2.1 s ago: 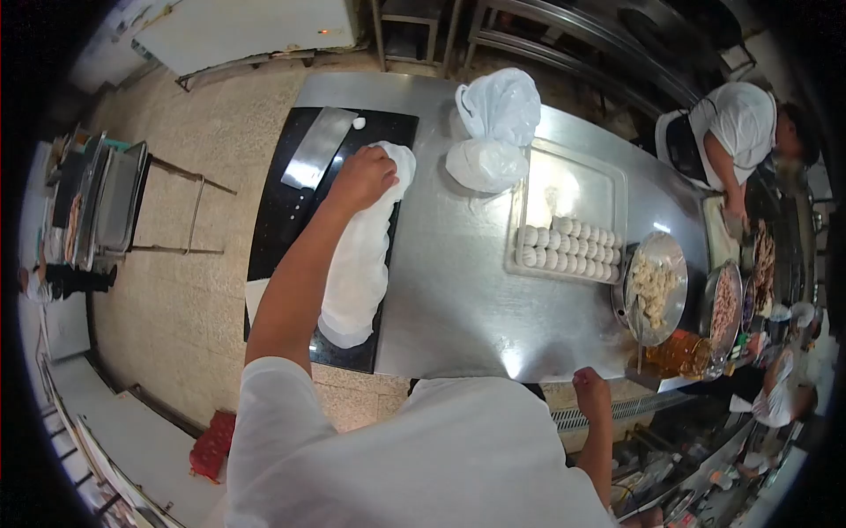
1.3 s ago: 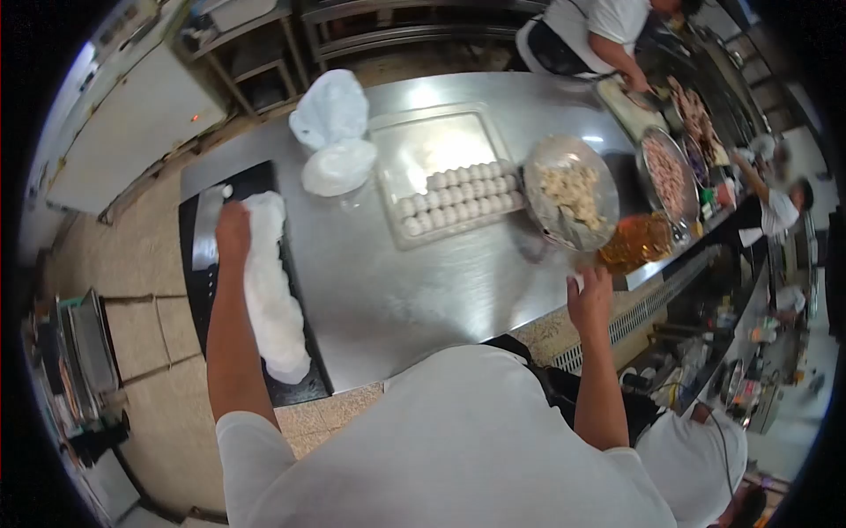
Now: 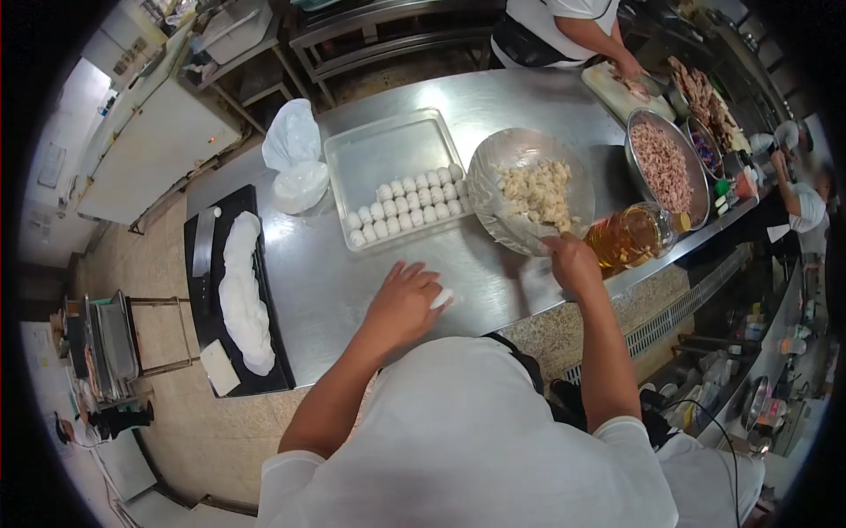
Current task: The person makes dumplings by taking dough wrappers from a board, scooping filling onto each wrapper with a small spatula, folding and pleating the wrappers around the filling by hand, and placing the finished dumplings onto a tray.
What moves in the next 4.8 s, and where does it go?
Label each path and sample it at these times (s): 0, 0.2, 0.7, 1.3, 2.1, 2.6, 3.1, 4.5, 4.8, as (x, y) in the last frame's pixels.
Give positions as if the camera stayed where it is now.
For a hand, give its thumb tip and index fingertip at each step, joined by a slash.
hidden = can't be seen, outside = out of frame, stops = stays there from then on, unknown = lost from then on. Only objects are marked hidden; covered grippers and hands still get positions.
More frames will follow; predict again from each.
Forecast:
small metal spatula: (531, 231) (556, 224) (530, 231) (540, 243) (551, 237) (504, 264) (348, 290) (530, 236) (535, 236)
white dumpling wrapper: (439, 297) (435, 270) (448, 256) (459, 242) (474, 250) (479, 257) (336, 272) (292, 294) (341, 296)
left hand: (445, 298)/(445, 276) (442, 275)/(441, 255) (434, 239)/(415, 241) (449, 218)/(463, 229) (454, 220)/(474, 226) (455, 223)/(480, 230) (306, 245)/(342, 246) (260, 279)/(290, 266) (299, 278)/(339, 265)
right hand: (557, 246)/(546, 234) (574, 240)/(569, 230) (558, 251)/(550, 241) (561, 255)/(554, 243) (576, 254)/(572, 244) (549, 283)/(540, 273) (408, 300)/(393, 291) (554, 255)/(557, 253) (550, 262)/(553, 260)

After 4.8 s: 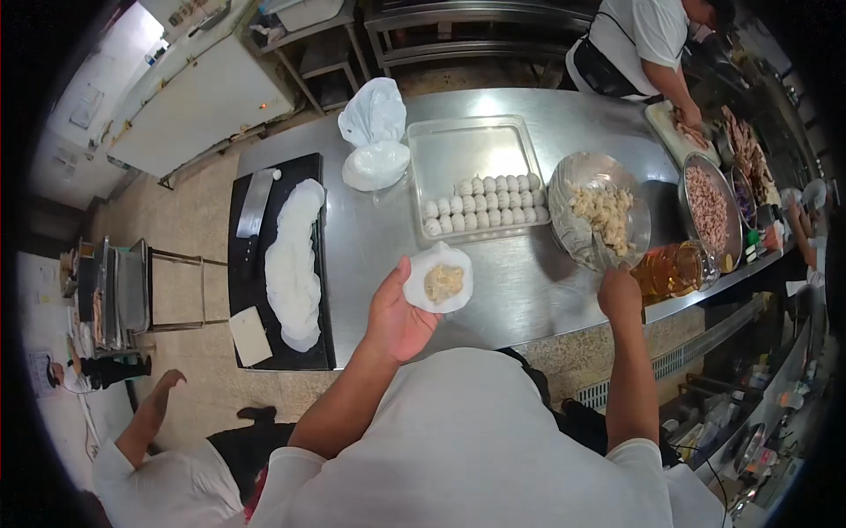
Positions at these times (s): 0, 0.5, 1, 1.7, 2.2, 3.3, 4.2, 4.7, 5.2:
white dumpling wrapper: (439, 280) (451, 286) (422, 353) (427, 384) (426, 365) (427, 347) (458, 345) (463, 345) (454, 322)
left hand: (399, 254)/(439, 249) (388, 255)/(460, 249) (449, 395)/(450, 316) (451, 423)/(462, 369) (436, 377)/(453, 332) (434, 357)/(435, 334) (459, 353)/(459, 332) (462, 356)/(460, 335) (436, 314)/(444, 269)
right hand: (610, 280)/(612, 279) (485, 313)/(490, 302) (461, 378)/(477, 343) (474, 376)/(483, 361) (461, 349)/(466, 340) (458, 355)/(454, 343) (469, 349)/(474, 339) (472, 347)/(475, 341) (449, 346)/(450, 306)

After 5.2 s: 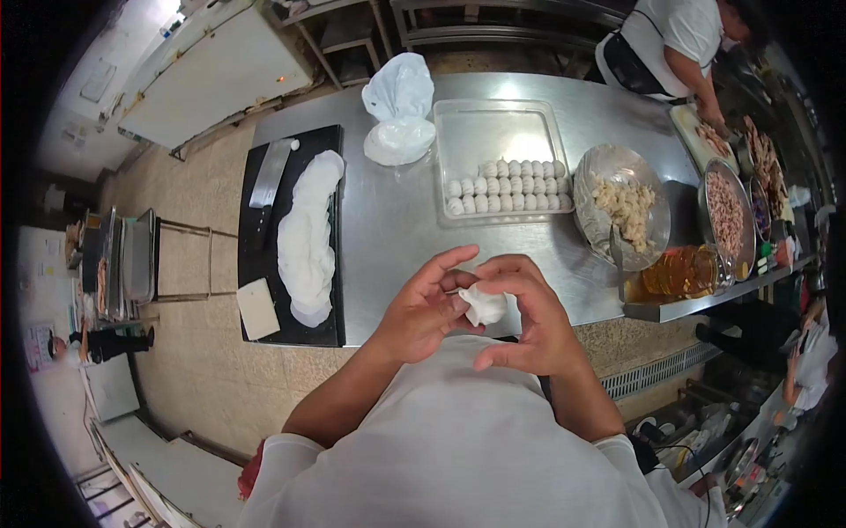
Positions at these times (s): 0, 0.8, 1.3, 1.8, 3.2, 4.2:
white dumpling wrapper: (482, 304) (497, 203) (476, 171) stops
white dumpling wrapper: hidden hidden hidden (318, 163) (325, 163) (333, 226)
left hand: (465, 293)/(474, 248) (455, 219)/(451, 190) (447, 211)/(438, 192) (333, 187)/(336, 178) (313, 170)/(316, 168) (306, 210)/(337, 203)
right hand: (477, 328)/(483, 286) (499, 216)/(499, 196) (486, 174)/(476, 167) (490, 241)/(489, 230) (428, 305)/(432, 297) (636, 263)/(634, 258)

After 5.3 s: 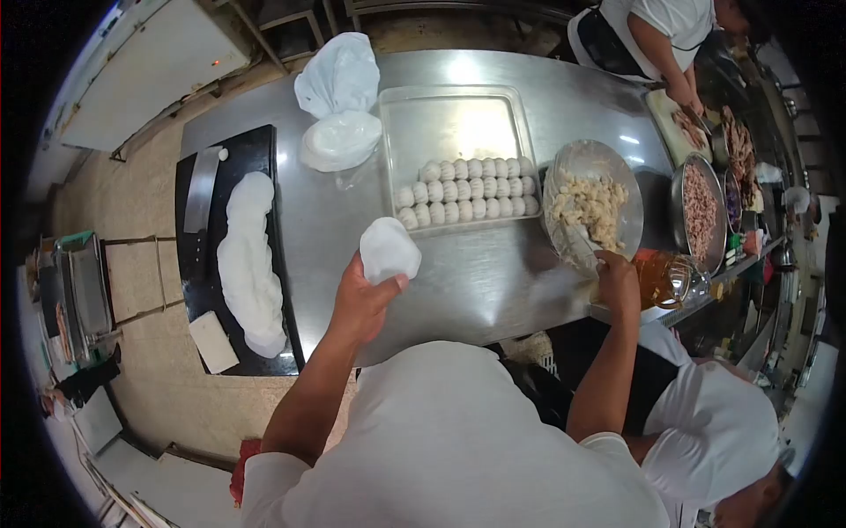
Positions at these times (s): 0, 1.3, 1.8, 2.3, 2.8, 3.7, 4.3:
small metal spatula: (587, 248) (560, 277) (591, 255) (580, 257) (573, 277) (570, 296) (620, 327)
white dumpling wrapper: (389, 251) (539, 252) (528, 242) (533, 239) (536, 244) (530, 265) (502, 316)
left hand: (405, 273)/(391, 234) (525, 218)/(541, 229) (515, 209)/(528, 215) (528, 204)/(540, 212) (529, 205)/(540, 217) (523, 224)/(539, 237) (453, 274)/(507, 267)
right hand: (606, 258)/(604, 246) (584, 311)/(582, 296) (601, 279)/(598, 266) (597, 288)/(596, 274) (589, 306)/(589, 293) (592, 325)/(590, 313) (518, 326)/(531, 326)

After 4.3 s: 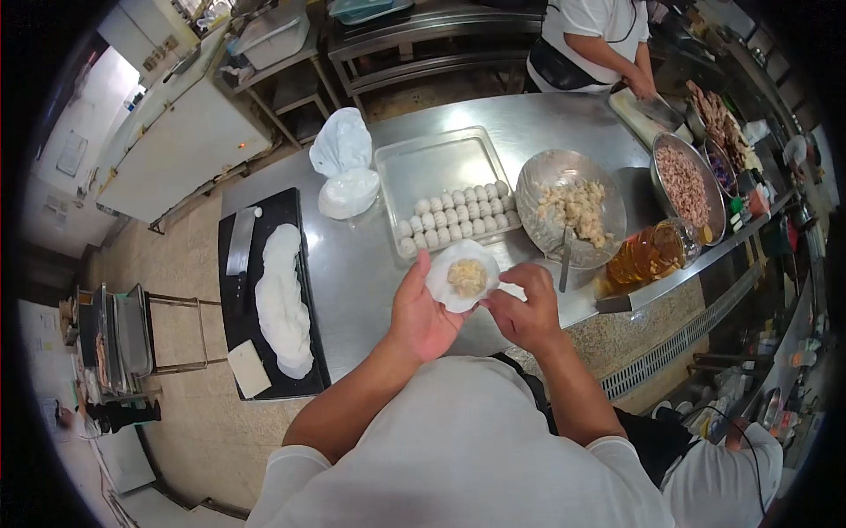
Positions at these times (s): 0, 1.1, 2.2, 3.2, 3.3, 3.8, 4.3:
white dumpling wrapper: (464, 276) (448, 350) (452, 342) (469, 334) (478, 331) (474, 335) (470, 309)
left hand: (416, 246)/(467, 243) (487, 377)/(483, 336) (483, 349)/(477, 324) (474, 349)/(467, 306) (483, 351)/(473, 311) (486, 351)/(473, 318) (457, 316)/(457, 277)
right hand: (491, 296)/(496, 286) (494, 344)/(508, 331) (488, 342)/(496, 330) (485, 340)/(488, 327) (488, 334)/(496, 321) (483, 342)/(485, 331) (476, 324)/(487, 310)

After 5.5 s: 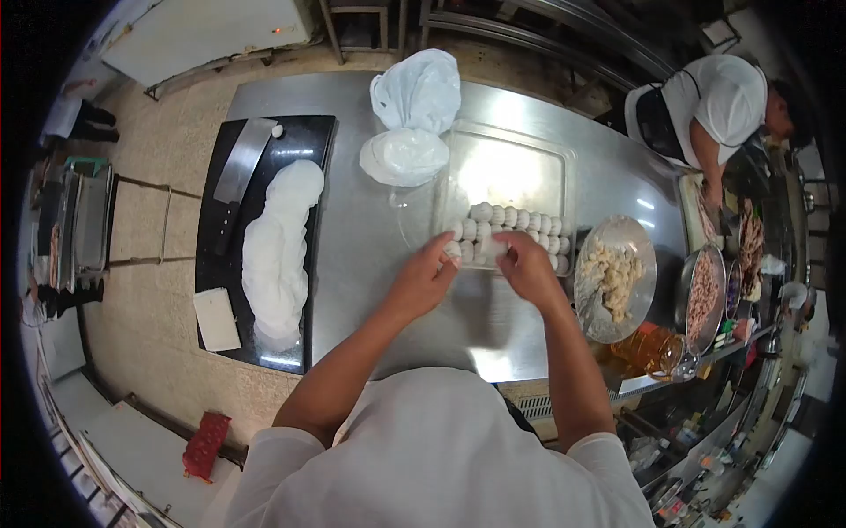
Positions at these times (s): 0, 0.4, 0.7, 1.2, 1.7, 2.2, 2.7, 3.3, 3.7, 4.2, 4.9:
white dumpling wrapper: (498, 247) (467, 212) stops
white dumpling wrapper: hidden hidden hidden hidden hidden (263, 253) (224, 240) (383, 355) (470, 366) (484, 359) (404, 331)
left hand: (458, 265)/(461, 232) (444, 250)/(437, 227) (443, 250)/(437, 229) (327, 232)/(329, 218) (277, 254)/(271, 238) (272, 261)/(268, 252) (210, 225)/(211, 223) (368, 335)/(372, 317) (469, 374)/(463, 358) (478, 367)/(471, 360) (385, 318)/(388, 303)
right hand: (500, 258)/(498, 234) (477, 211)/(465, 204) (483, 212)/(469, 204) (438, 267)/(428, 249) (363, 346)/(361, 339) (344, 344)/(342, 334) (343, 341)/(346, 328) (399, 338)/(389, 334) (478, 364)/(470, 354) (489, 364)/(481, 359) (505, 346)/(505, 338)

